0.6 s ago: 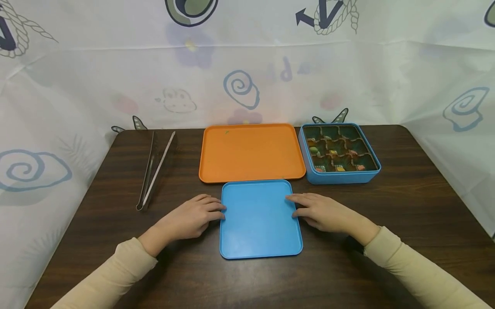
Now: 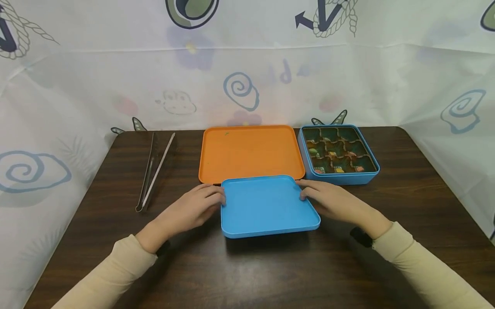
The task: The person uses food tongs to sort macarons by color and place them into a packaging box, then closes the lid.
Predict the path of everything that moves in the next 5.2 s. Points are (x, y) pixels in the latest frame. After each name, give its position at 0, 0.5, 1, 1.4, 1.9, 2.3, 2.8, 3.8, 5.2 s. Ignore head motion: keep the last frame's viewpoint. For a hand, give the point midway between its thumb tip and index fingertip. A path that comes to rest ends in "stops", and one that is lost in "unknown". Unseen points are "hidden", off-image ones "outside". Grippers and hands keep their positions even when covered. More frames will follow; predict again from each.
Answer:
blue square box lid: (268, 206) (284, 172) (299, 152) (319, 148) (339, 143) (342, 143) (341, 146) (337, 149) (335, 149)
left hand: (215, 206) (228, 181) (249, 160) (273, 155) (303, 157) (308, 159) (311, 160) (320, 163) (317, 154)
right hand: (300, 203) (311, 178) (335, 156) (352, 150) (371, 143) (371, 141) (370, 144) (357, 144) (345, 142)

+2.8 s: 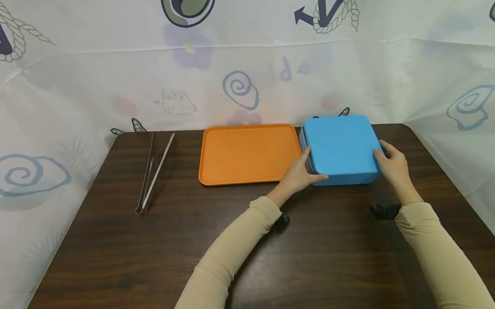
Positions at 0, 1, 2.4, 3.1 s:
left hand: (312, 160) (322, 163) (319, 153) unknown
right hand: (373, 143) (360, 142) (347, 141) (347, 139)

